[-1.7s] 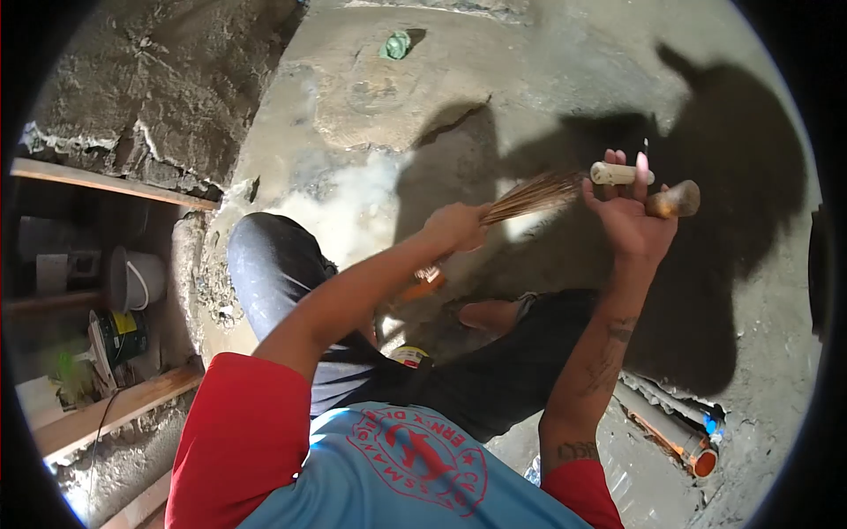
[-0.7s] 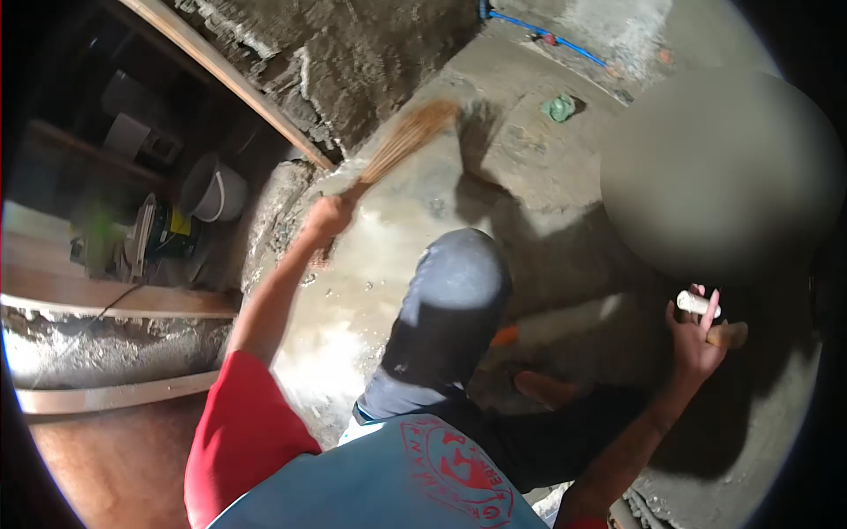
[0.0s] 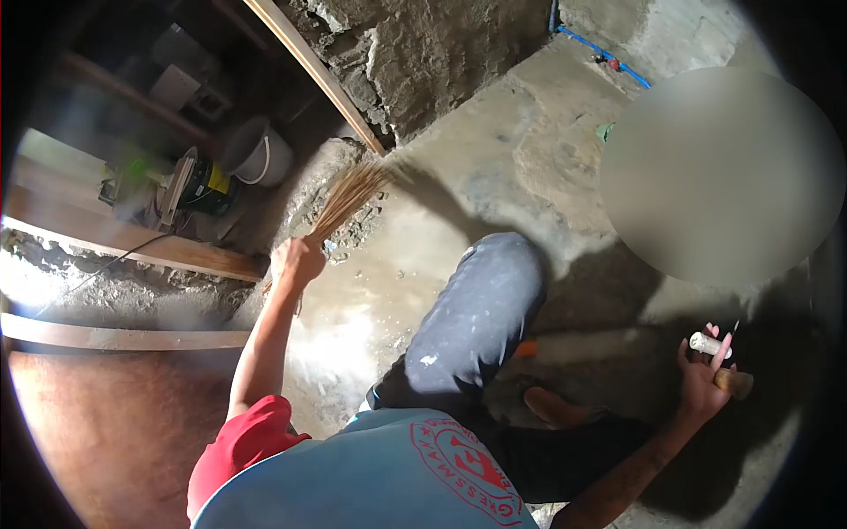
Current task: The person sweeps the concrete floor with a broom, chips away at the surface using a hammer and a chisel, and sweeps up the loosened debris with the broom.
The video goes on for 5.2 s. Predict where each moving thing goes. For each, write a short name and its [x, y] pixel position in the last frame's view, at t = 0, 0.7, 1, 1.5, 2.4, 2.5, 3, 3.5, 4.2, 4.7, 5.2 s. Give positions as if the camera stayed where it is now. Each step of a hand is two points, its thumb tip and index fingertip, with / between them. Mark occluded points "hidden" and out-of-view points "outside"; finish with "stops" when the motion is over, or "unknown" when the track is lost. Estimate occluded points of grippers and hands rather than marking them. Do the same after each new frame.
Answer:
stick broom: [331, 216] [310, 237] [336, 250] [357, 236] [330, 290] [332, 278] [321, 316] [264, 290] [239, 282] [304, 252] [337, 190]
left hand: [314, 244]/[314, 244] [301, 265]/[297, 269] [320, 278]/[317, 280] [344, 267]/[342, 271] [359, 303]/[356, 305] [360, 285]/[361, 290] [302, 361]/[301, 343] [243, 312]/[240, 305] [221, 295]/[225, 280] [284, 266]/[283, 262] [312, 213]/[310, 207]

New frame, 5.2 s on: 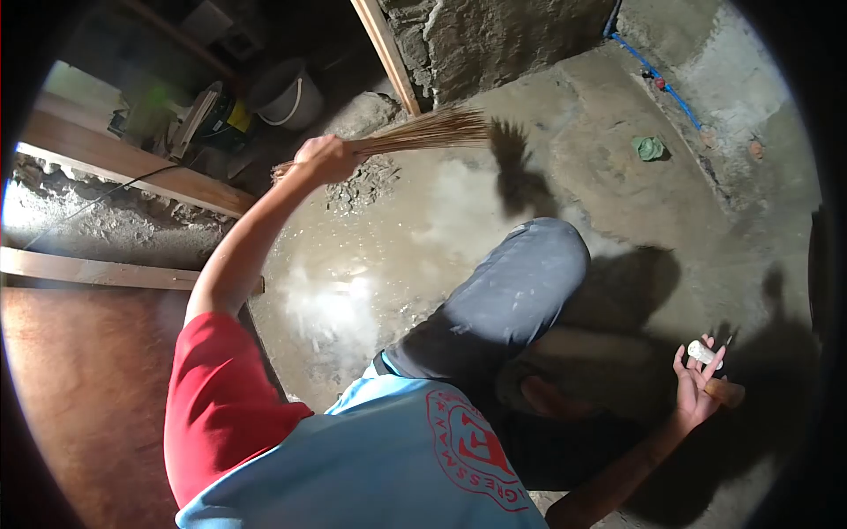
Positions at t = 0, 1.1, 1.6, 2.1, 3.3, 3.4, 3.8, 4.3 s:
stick broom: [390, 139] [235, 391] [270, 405] [270, 401] hidden hidden hidden [297, 343]
wooden-handled claw hammer: hidden [717, 368] [715, 370] [716, 375] [663, 336] [672, 333] [643, 338] hidden
white-handled chisel: hidden [694, 333] [693, 338] [694, 343] [668, 303] [664, 285] [608, 203] [596, 215]
left hand: [361, 157]/[357, 151] [184, 337]/[176, 338] [208, 348]/[196, 348] [223, 367]/[208, 364] [638, 297]/[642, 287] [653, 288]/[646, 282] [606, 206]/[603, 215] [593, 223]/[582, 219]
right hand: [725, 372]/[722, 342] [725, 355]/[713, 321] [722, 367]/[712, 329] [720, 373]/[712, 336] [680, 322]/[670, 295] [678, 324]/[667, 299] [630, 331]/[627, 333] [640, 271]/[623, 275]

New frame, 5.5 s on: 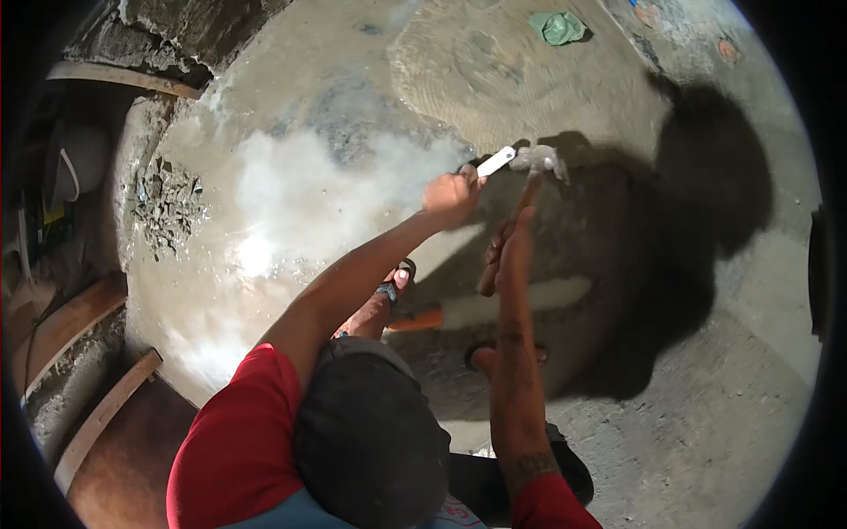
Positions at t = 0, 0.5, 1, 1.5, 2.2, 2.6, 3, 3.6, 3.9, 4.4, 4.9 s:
wooden-handled claw hammer: [521, 209] [539, 214] [545, 212] [523, 194] [522, 190] [542, 194] [548, 193] [529, 189] [523, 189] [543, 193] [516, 194]
right hand: [537, 211]/[505, 230] [543, 214]/[512, 235] [535, 212]/[511, 230] [531, 197]/[506, 226] [525, 200]/[501, 229] [537, 203]/[505, 229] [539, 201]/[508, 232] [532, 199]/[504, 233] [535, 197]/[508, 227] [532, 201]/[506, 235] [528, 194]/[503, 228]

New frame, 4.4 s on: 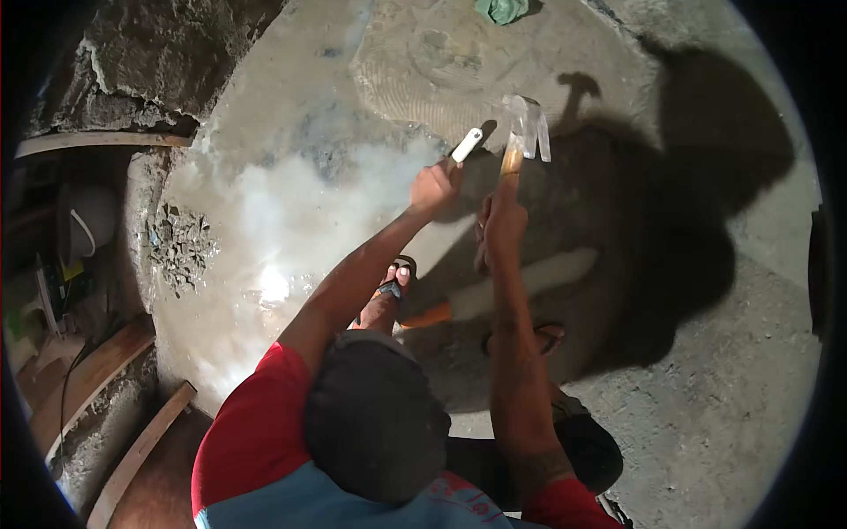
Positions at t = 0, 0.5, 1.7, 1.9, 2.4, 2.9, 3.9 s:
wooden-handled claw hammer: [510, 165] [485, 172] [496, 174] [483, 176] [502, 173] [523, 203] [508, 211]
white-handled chisel: [461, 152] [460, 153] [459, 152] [458, 155] [457, 145] [461, 174] [432, 141]
left hand: [461, 166]/[447, 167] [460, 167]/[448, 165] [459, 166]/[447, 164] [459, 167]/[447, 164] [453, 157]/[447, 153] [464, 185]/[447, 182] [428, 158]/[412, 156]
right hand: [500, 176]/[483, 213] [496, 170]/[481, 208] [499, 176]/[475, 214] [495, 176]/[475, 215] [508, 174]/[487, 210] [530, 209]/[502, 242] [494, 222]/[488, 238]

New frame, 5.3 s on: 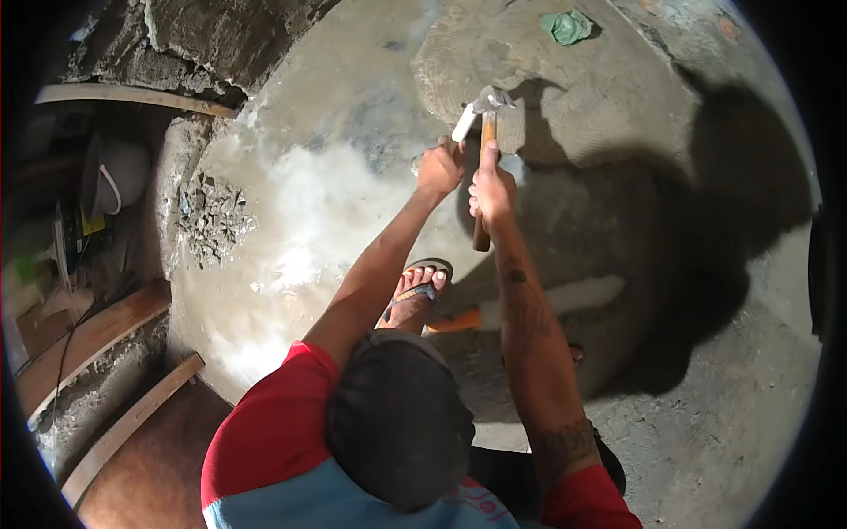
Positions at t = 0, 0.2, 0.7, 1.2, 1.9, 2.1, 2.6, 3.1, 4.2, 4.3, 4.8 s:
wooden-handled claw hammer: [487, 148] [504, 156] [501, 139] [510, 151] [486, 150] [513, 139] [525, 153] [520, 176] [513, 213] [520, 216] [561, 319]
white-handled chisel: [459, 131] [461, 131] [460, 131] [460, 131] [458, 131] [459, 129] [457, 120] [411, 128] [424, 134] [407, 128] [294, 216]
broken concrete chunk: hidden hidden hidden hidden hidden hidden hidden [434, 170] [358, 182] [337, 181] [356, 194]
left hand: [463, 147]/[450, 150] [464, 147]/[450, 151] [464, 149]/[448, 150] [463, 143]/[449, 147] [462, 146]/[449, 149] [462, 144]/[448, 148] [461, 130]/[444, 134] [417, 147]/[399, 151] [417, 149]/[401, 156] [408, 140]/[393, 150] [307, 227]/[291, 231]
right hand: [490, 150]/[471, 183] [501, 153]/[477, 185] [505, 138]/[484, 178] [506, 142]/[485, 177] [489, 141]/[476, 177] [513, 135]/[491, 173] [527, 154]/[503, 191] [526, 176]/[500, 215] [525, 217]/[499, 250] [531, 222]/[505, 255] [540, 318]/[531, 336]

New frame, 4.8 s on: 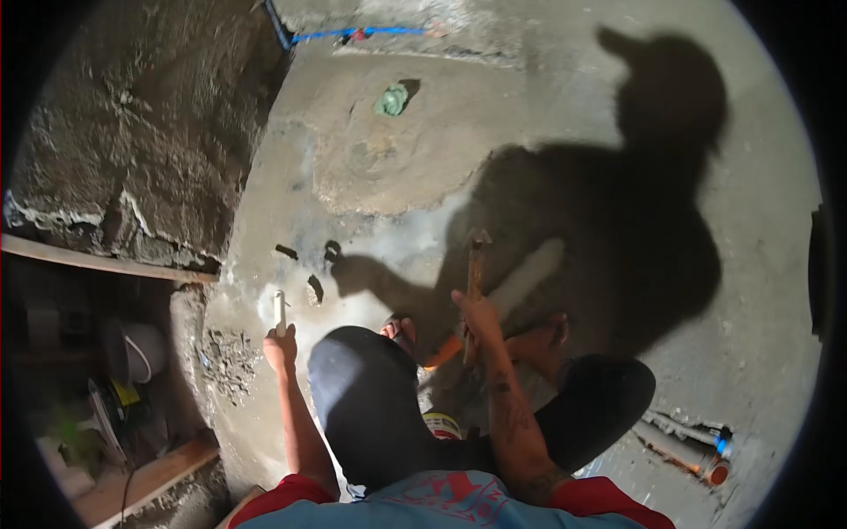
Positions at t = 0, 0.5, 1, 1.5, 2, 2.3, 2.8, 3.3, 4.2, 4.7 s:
wooden-handled claw hammer: [474, 280] [481, 250] [382, 221] [311, 239] [310, 238] [289, 243] [277, 236] [276, 236] [291, 243] [292, 244]
white-handled chisel: [279, 317] [264, 169] [289, 197] [261, 203] [271, 203] [257, 207] [248, 208] [248, 204] [252, 213] [251, 212]
left hand: [291, 321]/[282, 329] [286, 143]/[305, 148] [281, 186]/[338, 167] [251, 191]/[300, 175] [265, 185]/[307, 177] [265, 184]/[288, 175] [245, 184]/[281, 170] [246, 175]/[294, 154] [244, 191]/[282, 170] [243, 189]/[277, 173]
right hand: [457, 288]/[464, 306] [459, 283]/[471, 284] [403, 295]/[433, 268] outside outside/[619, 528] [492, 396]/[509, 353] [456, 391]/[464, 374] [447, 391]/[454, 378] stops

